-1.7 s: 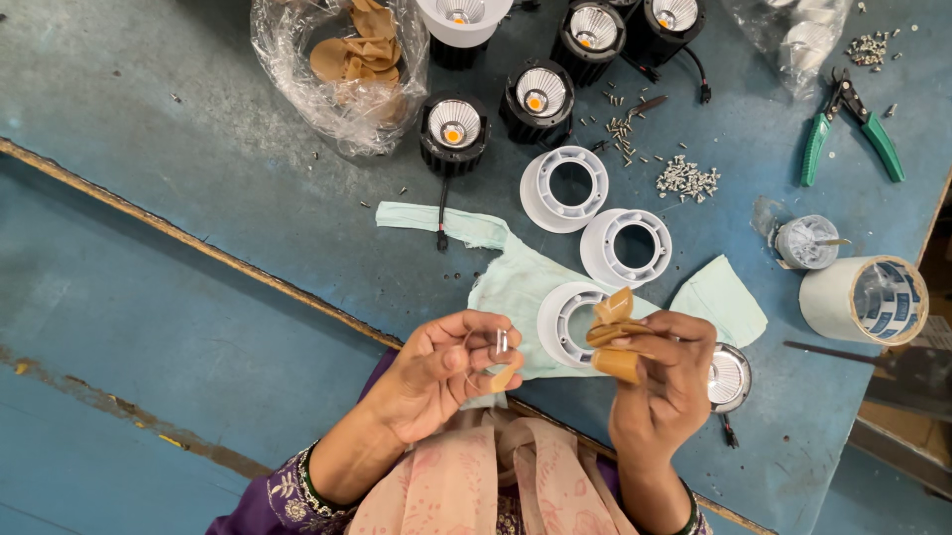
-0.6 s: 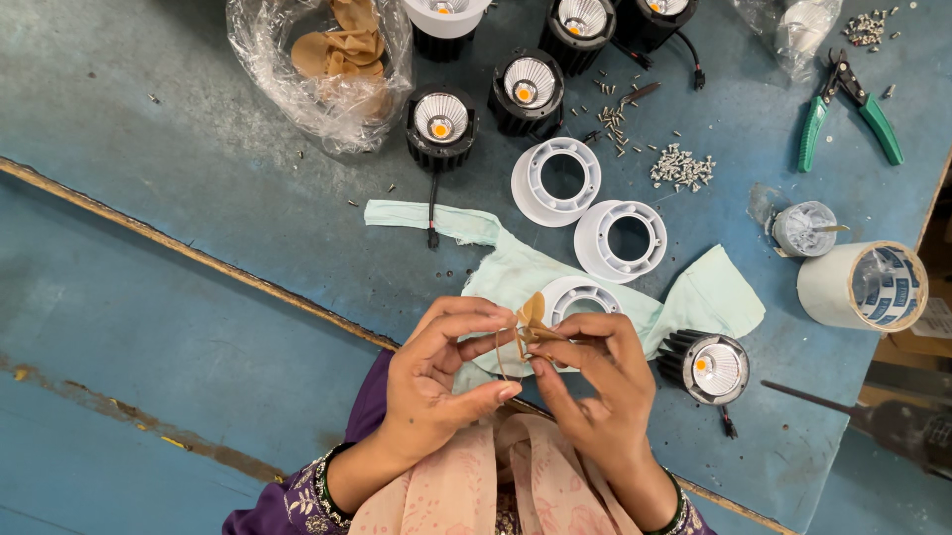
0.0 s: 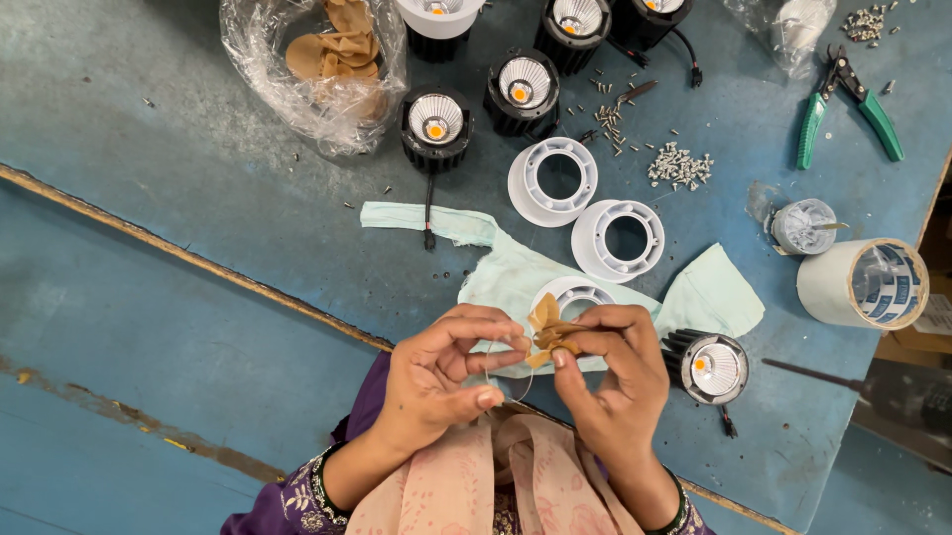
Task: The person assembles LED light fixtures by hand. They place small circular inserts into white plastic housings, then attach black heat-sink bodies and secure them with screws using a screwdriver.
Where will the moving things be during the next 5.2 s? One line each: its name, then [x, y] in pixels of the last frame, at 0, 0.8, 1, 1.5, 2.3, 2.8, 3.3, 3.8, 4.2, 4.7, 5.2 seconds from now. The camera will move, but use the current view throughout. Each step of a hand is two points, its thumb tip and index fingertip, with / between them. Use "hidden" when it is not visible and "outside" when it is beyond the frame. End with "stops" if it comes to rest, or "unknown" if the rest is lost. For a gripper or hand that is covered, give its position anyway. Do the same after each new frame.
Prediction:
clear round lens: [509, 374] [584, 168] [590, 170] [588, 175] [569, 190] stops
clear round lens: hidden hidden hidden hidden [626, 349] [609, 373] [593, 382] [578, 402] [556, 402] [539, 405] [547, 418]
bunch of brown backing papers: [550, 330] [628, 381] [628, 380] [624, 379] [631, 368] [629, 390] [640, 407] [615, 416] [608, 427] [618, 400] [635, 406]
left hand: [496, 391]/[507, 330] [578, 208]/[604, 155] [577, 203]/[602, 158] [575, 204]/[599, 160] [636, 356]/[649, 312] [603, 370]/[609, 363] [580, 375]/[584, 366] [582, 449]/[594, 374] [566, 438]/[577, 375] [539, 439]/[557, 385] [538, 432]/[568, 399]
right hand: [558, 352]/[568, 343] [635, 397]/[641, 393] [633, 398]/[641, 395] [627, 396]/[636, 391] [641, 387]/[643, 378] [655, 397]/[640, 386] [645, 400]/[624, 392] [587, 407]/[588, 410] [574, 402]/[588, 397] [633, 388]/[641, 386] [669, 385]/[656, 384]

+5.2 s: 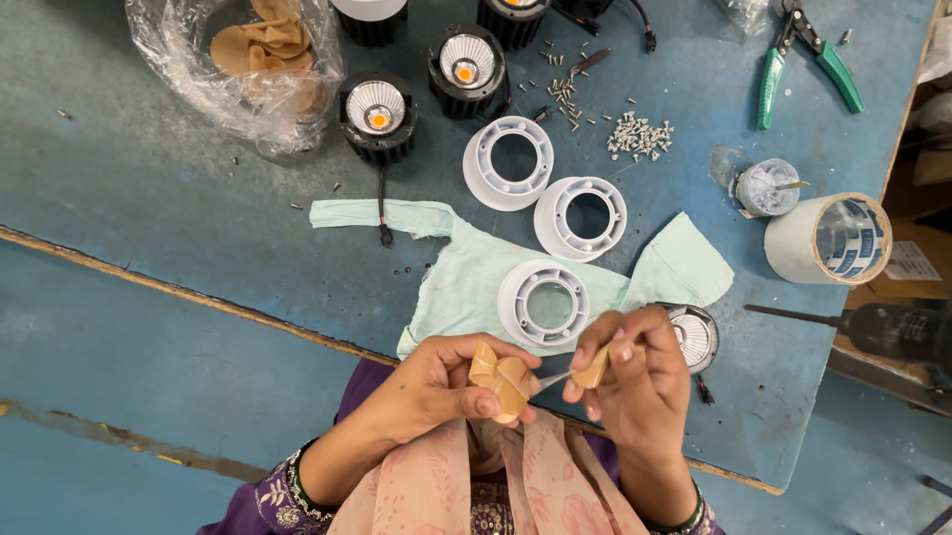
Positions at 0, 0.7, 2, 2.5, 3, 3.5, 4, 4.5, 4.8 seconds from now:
bunch of brown backing papers: [598, 366] [577, 395] [580, 395] [572, 398] [573, 399] [558, 388] [576, 385] [567, 381] [580, 373]
left hand: [498, 401]/[531, 366] [518, 422]/[536, 356] [521, 426]/[532, 348] [515, 421]/[530, 348] [517, 425]/[532, 347] [520, 410]/[530, 343] [520, 408]/[523, 333] [519, 411]/[526, 342] [522, 424]/[535, 357]
right hand: [629, 341]/[617, 341] [537, 389]/[544, 370] [530, 389]/[538, 367] [527, 386]/[533, 373] [528, 386]/[531, 358] [528, 368]/[525, 354] [531, 377]/[533, 360] [532, 381]/[540, 369] [548, 370]/[553, 365]

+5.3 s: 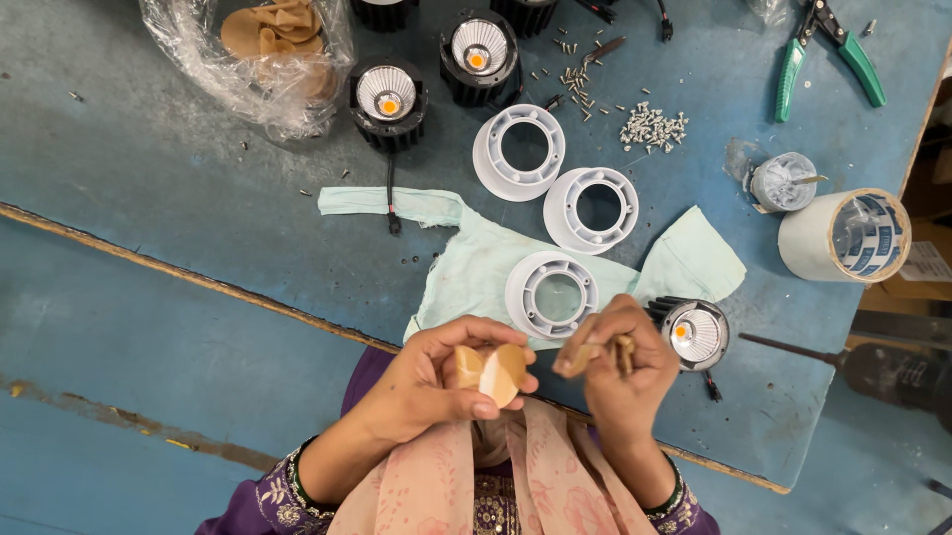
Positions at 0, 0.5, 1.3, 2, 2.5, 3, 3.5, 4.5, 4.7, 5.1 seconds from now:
clear round lens: [503, 374] [501, 363] [514, 353] [521, 362] [529, 374] [532, 386] [539, 392] [524, 374] [526, 375] [533, 380]
bunch of brown backing papers: [604, 352] [626, 348] [593, 390] [587, 388] [603, 376] [609, 371] [602, 366] [613, 376] [609, 396] [598, 392]
left hand: [492, 403]/[518, 339] [493, 392]/[515, 325] [518, 397]/[517, 293] [521, 399]/[538, 338] [527, 408]/[548, 354] [527, 419]/[553, 361] [528, 426]/[555, 371] [514, 394]/[544, 344] [518, 398]/[542, 345] [529, 411]/[546, 350]
right hand: [589, 335]/[594, 340] [598, 351]/[608, 347] [536, 388]/[544, 359] [542, 369]/[551, 364] [565, 353]/[576, 348] [578, 343]/[594, 342] [591, 338]/[604, 343] [627, 368]/[619, 356] [634, 390]/[620, 382] [602, 378]/[597, 364]

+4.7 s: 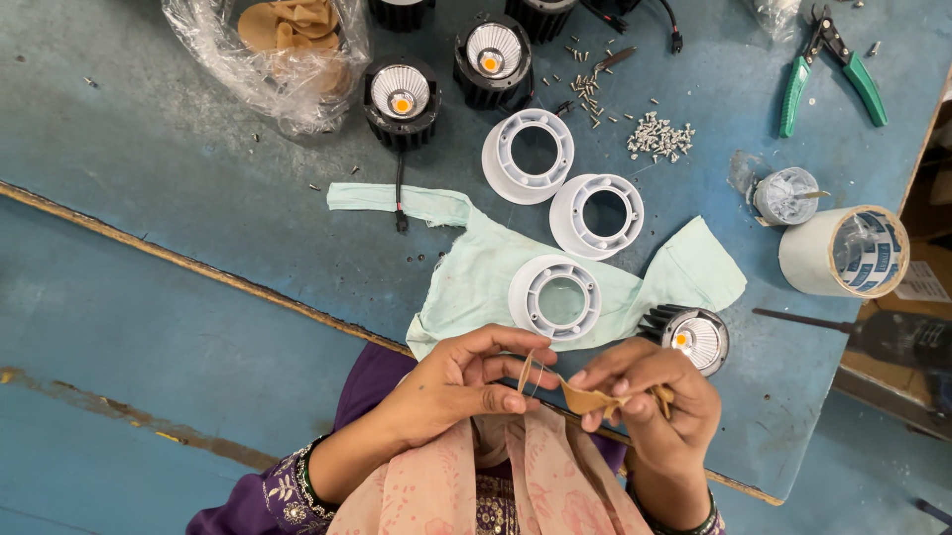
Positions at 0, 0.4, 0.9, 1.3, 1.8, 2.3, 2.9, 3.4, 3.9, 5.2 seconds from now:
clear round lens: [528, 374] [535, 380] [536, 379] [537, 382] [518, 357] [556, 286] [628, 197] [613, 202] [602, 192] [602, 192]
bunch of brown backing papers: [610, 398] [599, 395] [597, 397] [588, 397] [595, 410] [608, 380] [603, 380] [599, 379] [597, 381] hidden
left hand: [520, 397]/[544, 345] [530, 411]/[549, 351] [532, 406]/[549, 351] [530, 405]/[547, 353] [505, 375]/[528, 324] [555, 321]/[572, 251] [604, 232]/[643, 187] [595, 235]/[633, 188] [584, 207]/[600, 177] [555, 336]/[596, 248]
right hand: [635, 393]/[621, 385] [603, 380]/[598, 367] [556, 382]/[559, 361] [548, 384]/[558, 375] [563, 398]/[575, 391] [602, 373]/[602, 368] [577, 373]/[579, 369] [576, 375]/[579, 368] [574, 374]/[577, 369] [551, 341]/[545, 286]

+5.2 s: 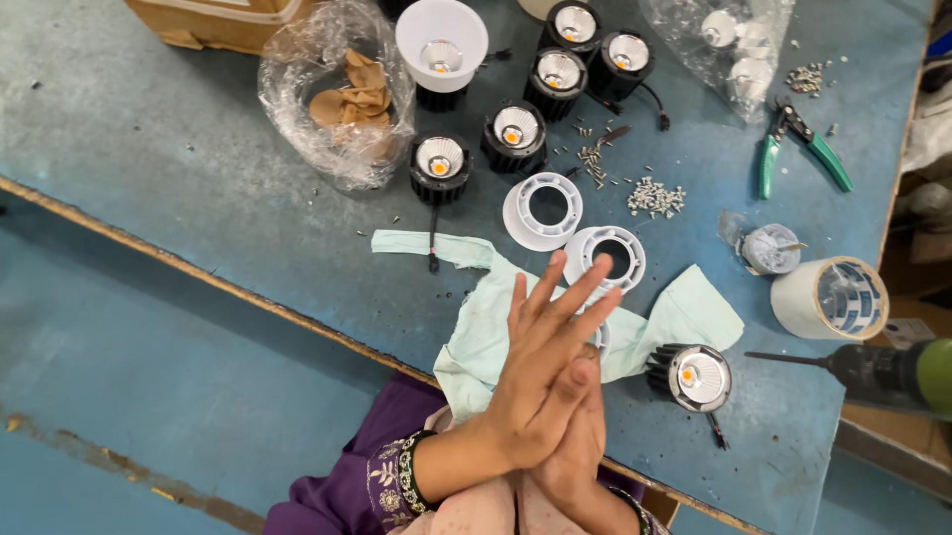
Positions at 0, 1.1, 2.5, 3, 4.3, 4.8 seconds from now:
left hand: [587, 368]/[616, 298] [605, 424]/[611, 313] [519, 295]/[516, 254] [576, 382]/[600, 295] [601, 286]/[632, 270] [605, 282]/[613, 283]
right hand: [575, 388]/[566, 341] [636, 379]/[620, 353] [594, 408]/[614, 415] [602, 386]/[616, 365] [577, 386]/[630, 333] [580, 384]/[627, 332]

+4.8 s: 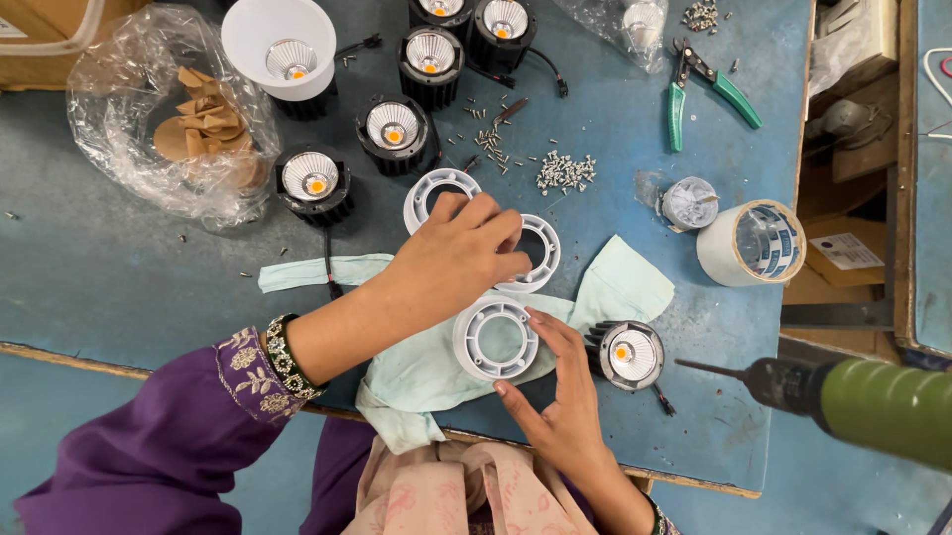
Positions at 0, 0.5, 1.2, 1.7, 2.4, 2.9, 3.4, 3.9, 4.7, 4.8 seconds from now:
black LED heat-sink body: [625, 354] [625, 354] [625, 354] [625, 354] [575, 408] [512, 434] [434, 385] [469, 356] [476, 359] [478, 359]
white plastic ring housing: [495, 339] [496, 342] [498, 339] [494, 338] [494, 338] [494, 338] [491, 348] [484, 354] stops
left hand: [501, 273]/[509, 272] [458, 216]/[438, 203] [344, 232]/[285, 136] [356, 260]/[272, 167] [491, 442]/[500, 377] [482, 462]/[524, 449] [454, 442]/[424, 354] [482, 406]/[456, 315] [498, 426]/[471, 309] [499, 427]/[483, 311]
right hand: [498, 382]/[532, 321] [498, 388]/[535, 323] [497, 386]/[538, 318] [535, 413]/[581, 372] [577, 449]/[596, 359] [542, 443]/[495, 380] [514, 392]/[507, 311] [484, 402]/[512, 307] [466, 409]/[513, 310] [467, 409]/[517, 311]

